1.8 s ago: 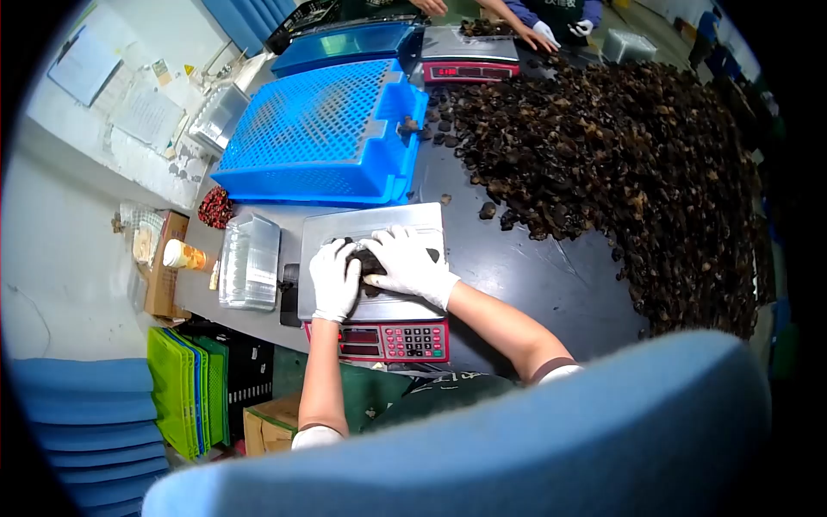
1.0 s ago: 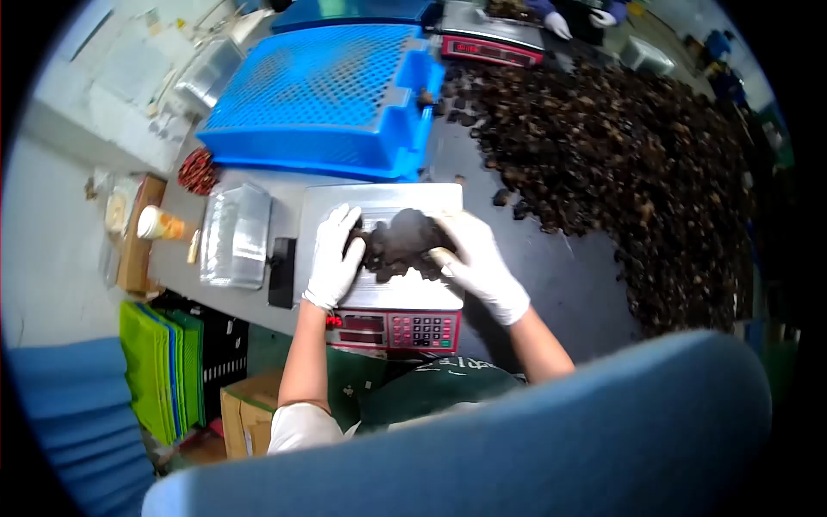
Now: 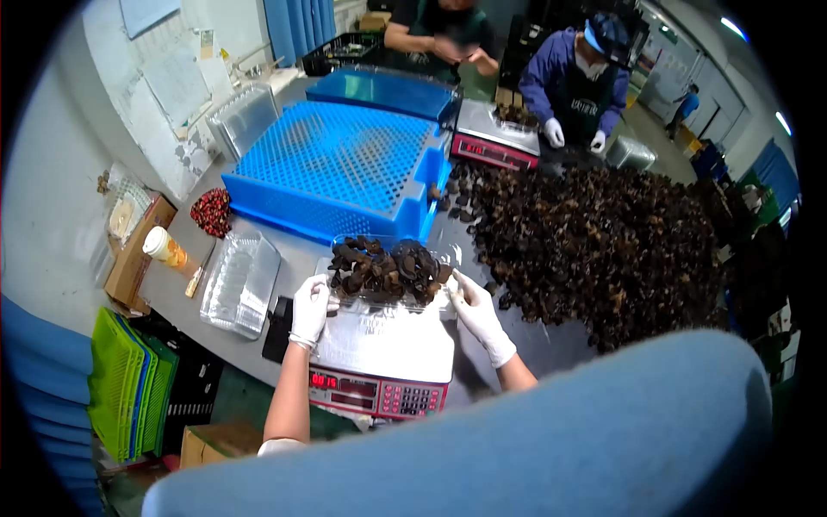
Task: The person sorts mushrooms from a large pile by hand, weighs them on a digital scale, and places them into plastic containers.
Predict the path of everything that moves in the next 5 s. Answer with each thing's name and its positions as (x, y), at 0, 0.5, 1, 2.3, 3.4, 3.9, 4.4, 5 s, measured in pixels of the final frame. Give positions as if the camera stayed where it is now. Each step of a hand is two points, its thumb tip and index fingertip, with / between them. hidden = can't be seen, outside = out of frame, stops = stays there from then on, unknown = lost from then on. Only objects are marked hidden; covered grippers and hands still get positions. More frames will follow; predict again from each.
clear plastic tray: (385, 274) (345, 176) (301, 134) stops
clear plastic tray: (240, 283) (240, 283) (240, 282) (381, 329) (403, 324) stops
portion of dark mushrooms: (385, 271) (343, 173) (301, 134) stops
dark mushroom piece: hidden hidden hidden hidden hidden (547, 373) (548, 395) (603, 415)
left hand: (326, 286)/(328, 278) (300, 203)/(297, 194) (263, 256)/(251, 242) (393, 348)/(385, 328) (528, 305)/(530, 292) (524, 313)/(521, 310) (498, 375)/(499, 370) (569, 435)/(578, 422)
right hand: (453, 294)/(454, 272) (423, 226)/(423, 213) (475, 326)/(480, 309) (574, 343)/(581, 333) (522, 387)/(528, 356) (549, 374)/(550, 363) (550, 398)/(549, 386) (601, 419)/(609, 405)

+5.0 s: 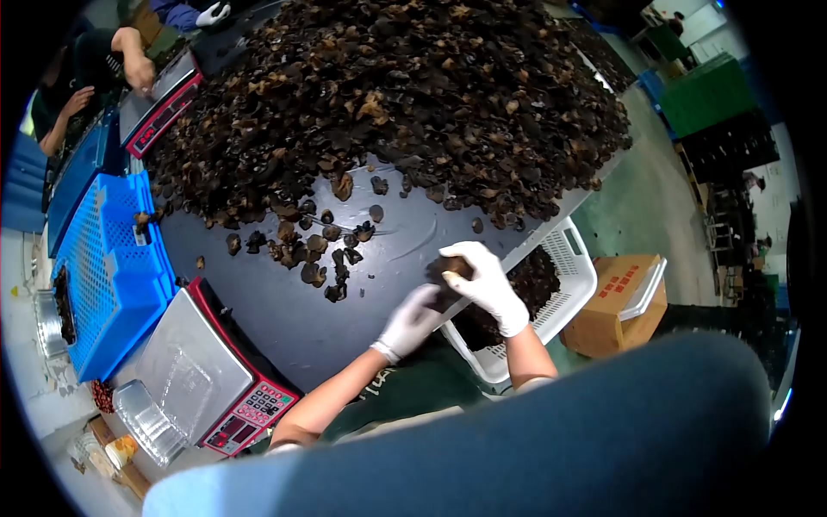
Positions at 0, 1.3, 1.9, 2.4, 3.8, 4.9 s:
portion of dark mushrooms: hidden (328, 274) (334, 270) hidden (316, 287) (311, 268)
left hand: (435, 311)/(435, 287) (280, 247)/(267, 227) (318, 283)/(308, 272) (366, 265)/(355, 238) (338, 336)/(281, 313) (322, 297)/(280, 247)
right hand: (450, 277)/(447, 252) (319, 212)/(315, 180) (369, 244)/(360, 221) (363, 254)/(357, 230) (325, 286)/(314, 280) (317, 288)/(289, 238)

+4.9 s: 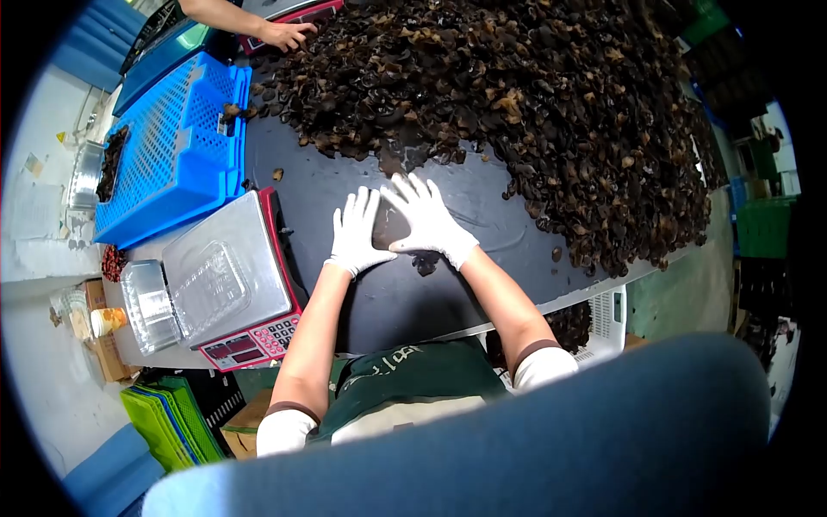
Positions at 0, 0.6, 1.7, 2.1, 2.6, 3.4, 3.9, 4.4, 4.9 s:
portion of dark mushrooms: (390, 226) (366, 248) (221, 289) stops
small handful of dark mushrooms: hidden hidden hidden hidden (378, 211) (337, 207) (347, 218) (355, 240) (322, 214)
left hand: (391, 258)/(373, 193) (361, 260)/(358, 241) (199, 302)/(174, 280) (179, 316)/(165, 301) (384, 223)/(372, 190) (337, 206)/(328, 195) (355, 214)/(345, 201) (357, 239)/(356, 240) (321, 208)/(313, 197)
right hand: (393, 247)/(387, 188) (419, 197)/(419, 188) (214, 306)/(189, 280) (457, 241)/(461, 224) (407, 252)/(412, 237) (392, 241)/(383, 208) (475, 213)/(470, 189) (435, 229)/(436, 199) (437, 184)/(437, 190)

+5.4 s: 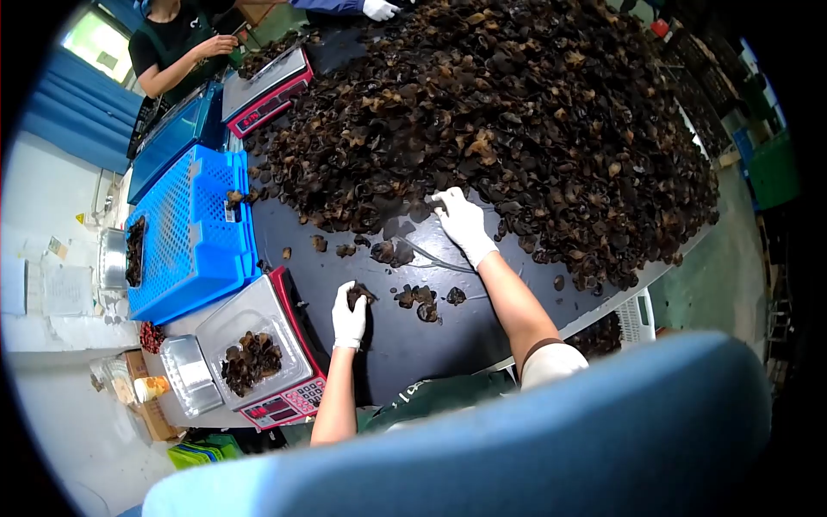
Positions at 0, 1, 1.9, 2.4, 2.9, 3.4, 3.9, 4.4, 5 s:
clear plastic tray: (251, 361) (251, 361) (251, 361) (251, 361) (251, 361) (251, 361) (251, 361) (251, 361) (203, 316)
portion of dark mushrooms: (251, 362) (248, 366) (252, 357) (252, 357) (252, 357) (252, 357) (246, 365) (237, 371) (201, 315)
small handful of dark mushrooms: (359, 296) (216, 369) hidden hidden hidden hidden hidden hidden hidden
left hand: (364, 294)/(354, 282) (220, 369)/(210, 365) (303, 384)/(283, 361) (391, 364)/(387, 345) (416, 337)/(422, 331) (333, 397)/(328, 381) (227, 379)/(217, 367) (208, 396)/(202, 387) (188, 351)/(185, 342)
right hand: (438, 212)/(437, 198) (233, 372)/(226, 357) (302, 359)/(292, 345) (569, 329)/(576, 319) (411, 277)/(405, 260) (332, 297)/(327, 290) (242, 373)/(231, 366) (291, 346)/(286, 326) (227, 297)/(219, 279)

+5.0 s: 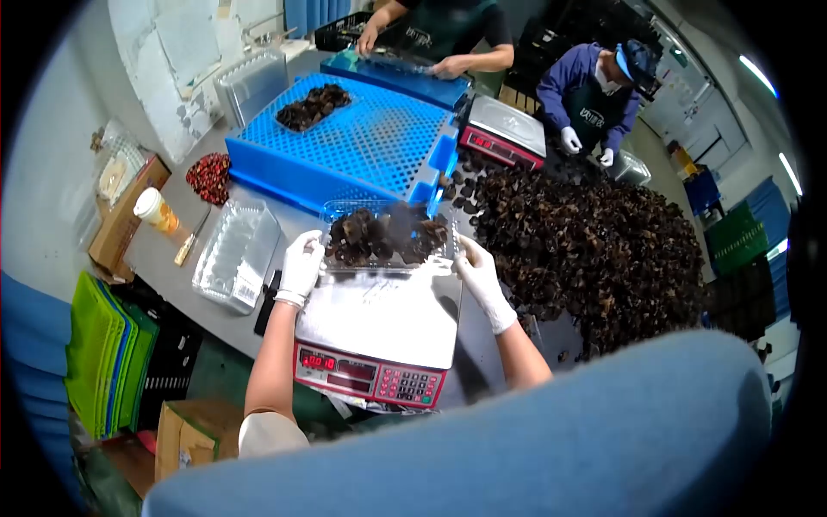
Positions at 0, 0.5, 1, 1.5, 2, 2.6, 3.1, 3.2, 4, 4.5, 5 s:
clear plastic tray: (388, 238) (364, 160) (352, 125) stops
clear plastic tray: hidden (235, 254) (240, 252) (244, 246) (360, 295) (423, 309) stops
portion of dark mushrooms: (388, 235) (363, 158) (352, 125) stops
dark mushroom piece: hidden hidden hidden (527, 360) (528, 361) (510, 381) (396, 311) (363, 307) hidden hidden hidden
left hand: (321, 245)/(320, 233) (314, 177)/(310, 168) (263, 236)/(252, 221) (239, 241)/(236, 243) (350, 330)/(345, 317) (514, 374)/(511, 364) (408, 308)/(410, 299) (378, 305)/(375, 290) (524, 335)/(534, 318) (525, 355)/(529, 330) (526, 368)/(529, 342)
right hand: (456, 256)/(453, 235) (444, 198)/(437, 193) (509, 313)/(502, 307) (485, 388)/(479, 381) (528, 377)/(532, 367) (515, 382)/(512, 375) (540, 379)/(548, 368) (530, 377)/(544, 363) (590, 454)/(589, 456) (557, 438)/(553, 436) (502, 439)/(500, 432)

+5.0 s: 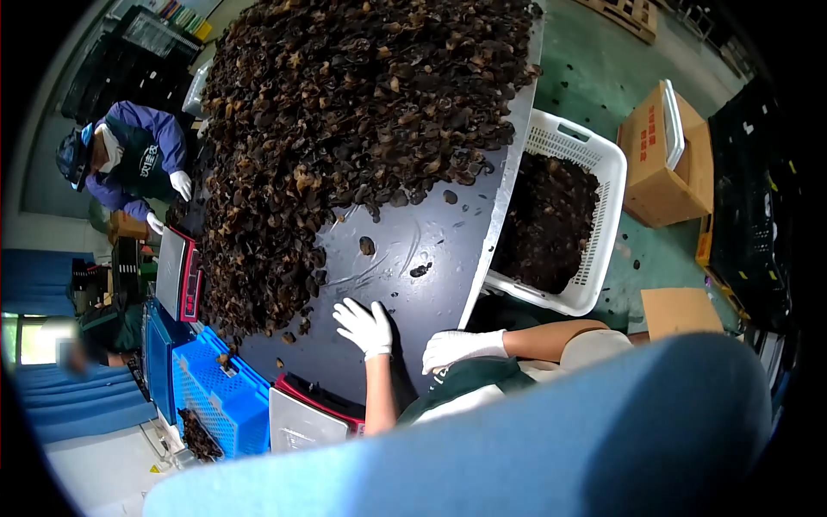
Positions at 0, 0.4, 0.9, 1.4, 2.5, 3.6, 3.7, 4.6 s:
left hand: (374, 304)/(346, 300) (420, 293)/(399, 267) (415, 326)/(392, 311) (373, 323)/(349, 314) (330, 325)/(316, 320) (398, 374)/(365, 367) (391, 373)/(359, 367) (391, 392)/(358, 385)
right hand: (438, 374)/(430, 374) (419, 376)/(401, 361) (536, 217)/(549, 190) (492, 223)/(510, 191) (339, 275)/(331, 254) (385, 308)/(367, 281) (375, 326)/(353, 297) (370, 330)/(350, 318)

